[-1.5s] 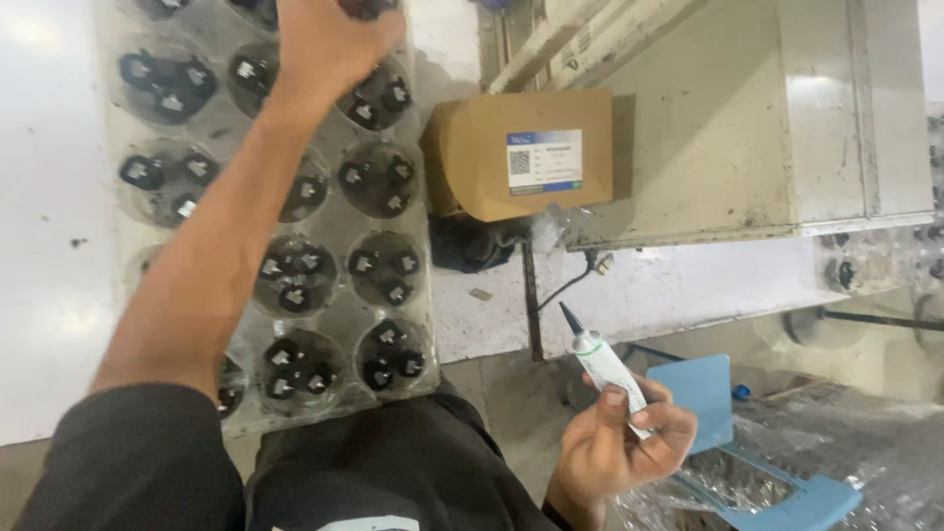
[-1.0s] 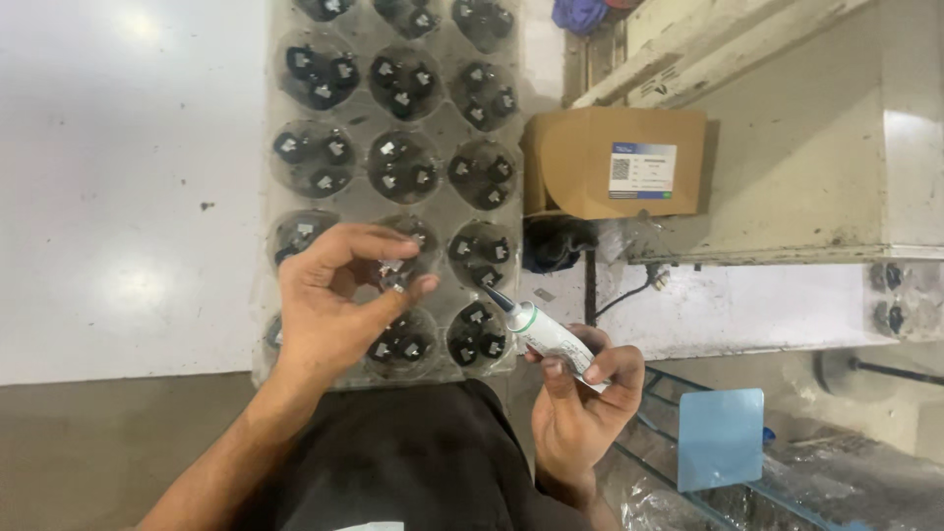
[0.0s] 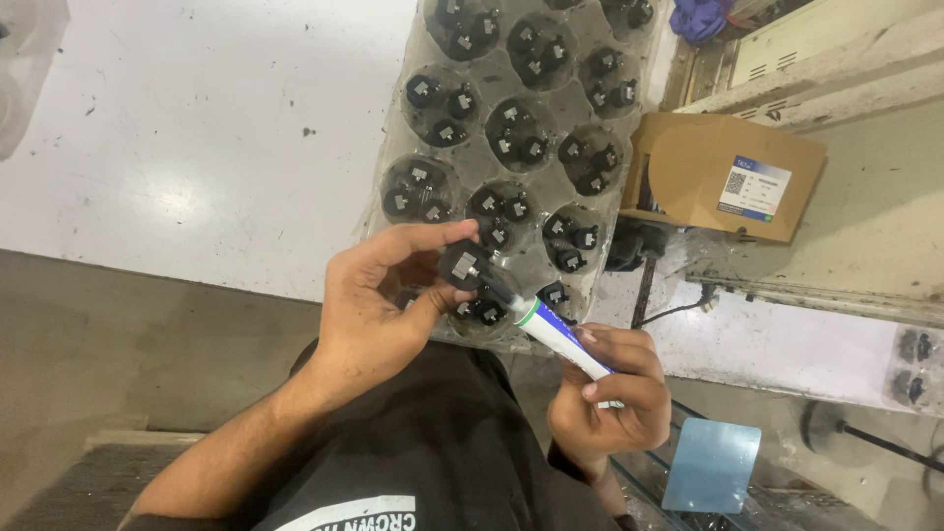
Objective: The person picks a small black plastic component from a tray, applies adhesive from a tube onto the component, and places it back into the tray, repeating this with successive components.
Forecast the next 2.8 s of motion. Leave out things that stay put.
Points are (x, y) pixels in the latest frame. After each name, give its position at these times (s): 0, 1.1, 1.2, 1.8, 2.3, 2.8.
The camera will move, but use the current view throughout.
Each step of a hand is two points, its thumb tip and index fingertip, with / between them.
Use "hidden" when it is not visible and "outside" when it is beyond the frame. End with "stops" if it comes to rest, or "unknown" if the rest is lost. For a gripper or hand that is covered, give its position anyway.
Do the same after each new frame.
white and blue adhesive tube: (558, 336) (568, 348) (566, 347) (578, 341) (575, 337) (596, 332)
small black plastic component: (465, 265) (475, 273) (478, 274) (499, 292) (496, 289) (500, 268)
left hand: (453, 287)/(469, 231) (471, 303)/(485, 241) (481, 304)/(490, 242) (491, 308)/(509, 266) (487, 304)/(505, 269) (494, 285)/(505, 247)
right hand: (565, 337)/(599, 378) (583, 353)/(607, 394) (581, 350)/(606, 393) (584, 340)/(614, 388) (581, 337)/(612, 387) (602, 338)/(634, 382)

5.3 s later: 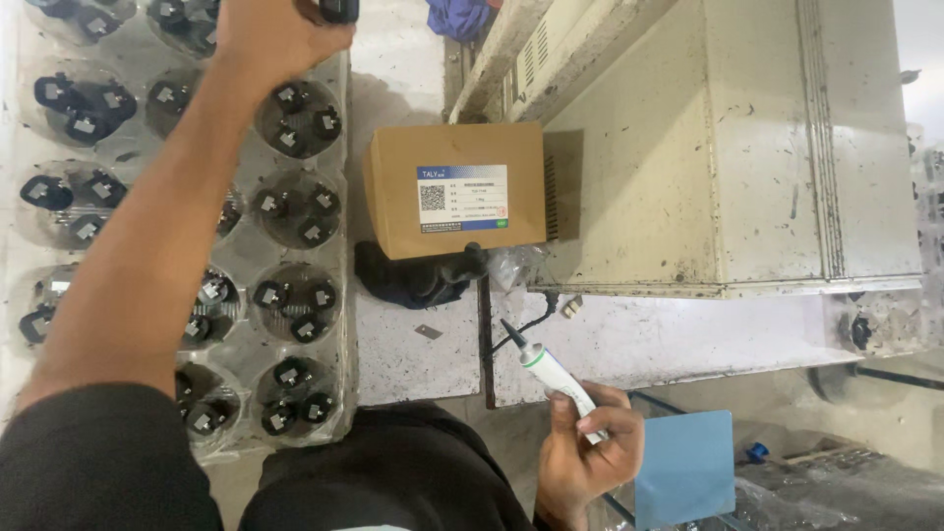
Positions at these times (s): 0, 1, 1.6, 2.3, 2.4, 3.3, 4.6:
white and blue adhesive tube: (558, 379) (523, 401) (509, 404) (515, 406) (515, 405) (521, 399) (525, 387)
small black plastic component: (336, 9) (404, 339) (414, 342) (420, 340) (419, 340) (445, 357) hidden
left hand: (345, 39)/(318, 23) (416, 364)/(406, 308) (418, 371)/(416, 310) (428, 371)/(423, 308) (427, 370)/(421, 308) (439, 380)/(450, 336) unknown
right hand: (559, 391)/(588, 415) (526, 400)/(570, 440) (520, 402)/(551, 451) (522, 402)/(558, 454) (521, 403)/(559, 454) (527, 401)/(560, 448) (529, 395)/(563, 427)

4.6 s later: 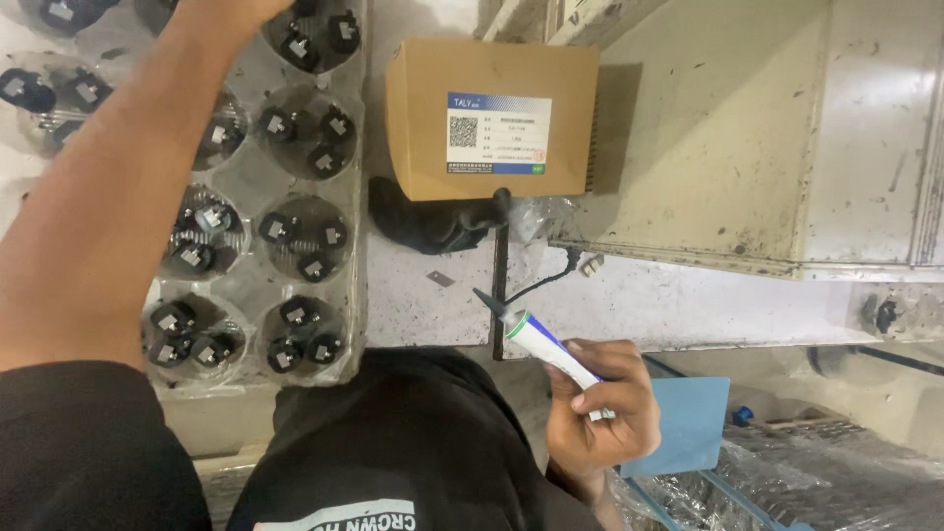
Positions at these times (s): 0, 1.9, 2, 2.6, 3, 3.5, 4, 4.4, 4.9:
white and blue adhesive tube: (546, 348) (512, 357) (483, 347) (210, 384) (146, 409) (148, 416) (147, 412) (150, 406) (164, 393)
small black plastic component: hidden outside outside (44, 323) outside (9, 341) (27, 334) (67, 349) (74, 343)
right hand: (549, 357)/(583, 393) (515, 370)/(540, 400) (485, 363)/(513, 391) (227, 384)/(249, 435) (165, 403)/(172, 467) (173, 408)/(172, 474) (167, 409)/(171, 472) (156, 407)/(178, 466) (175, 391)/(192, 459)

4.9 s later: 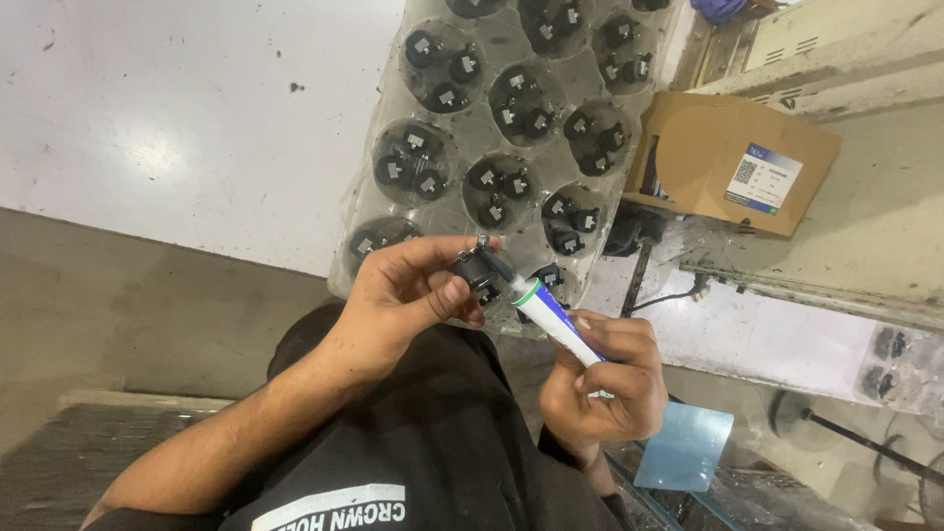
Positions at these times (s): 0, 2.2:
white and blue adhesive tube: (552, 320) (756, 347)
left hand: (463, 284)/(485, 246) (601, 31)/(616, 11)
right hand: (558, 321)/(587, 373) (751, 352)/(776, 380)

